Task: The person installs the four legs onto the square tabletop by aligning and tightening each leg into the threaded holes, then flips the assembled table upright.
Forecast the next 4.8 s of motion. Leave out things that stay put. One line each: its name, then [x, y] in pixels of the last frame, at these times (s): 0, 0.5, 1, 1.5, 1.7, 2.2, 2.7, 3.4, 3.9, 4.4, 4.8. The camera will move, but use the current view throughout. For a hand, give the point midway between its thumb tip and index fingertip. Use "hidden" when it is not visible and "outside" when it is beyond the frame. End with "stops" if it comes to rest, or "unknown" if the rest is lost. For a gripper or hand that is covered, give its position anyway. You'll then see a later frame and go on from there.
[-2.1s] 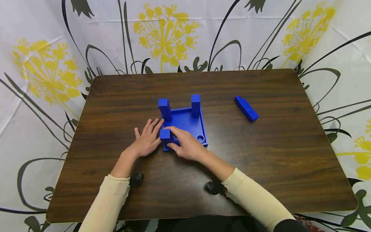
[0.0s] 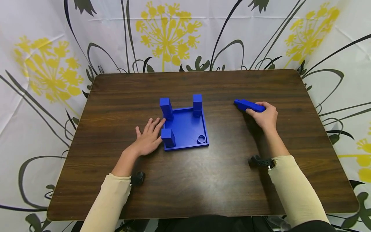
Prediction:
blue table leg: [250, 106] [245, 99] [221, 110] [206, 128] [205, 130] stops
right hand: [243, 107] [236, 97] [212, 108] [195, 126] [193, 129] [192, 130] [193, 130] [194, 132] stops

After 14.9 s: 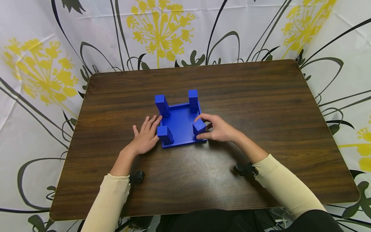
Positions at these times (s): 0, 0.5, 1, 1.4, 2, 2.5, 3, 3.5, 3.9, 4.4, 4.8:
right hand: [188, 131] [188, 130] [188, 130] [189, 130] [188, 130] [188, 129] [198, 120] [195, 115] [191, 117] stops

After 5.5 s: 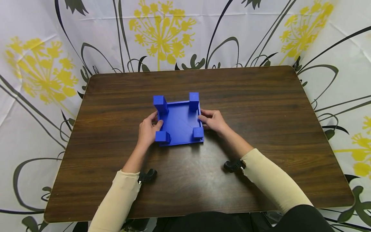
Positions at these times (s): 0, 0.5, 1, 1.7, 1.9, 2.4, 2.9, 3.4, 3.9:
blue table leg: [198, 133] [200, 130] [199, 126] [202, 121] [203, 124] [206, 116] [209, 104] [206, 82] hidden
blue square tabletop with attached legs: [180, 122] [182, 122] [181, 120] [183, 121] [183, 121] [184, 121] [185, 121] [186, 112] [185, 108]
right hand: [191, 113] [194, 111] [195, 114] [197, 119] [199, 119] [202, 119] [203, 116] [201, 115] [202, 105]

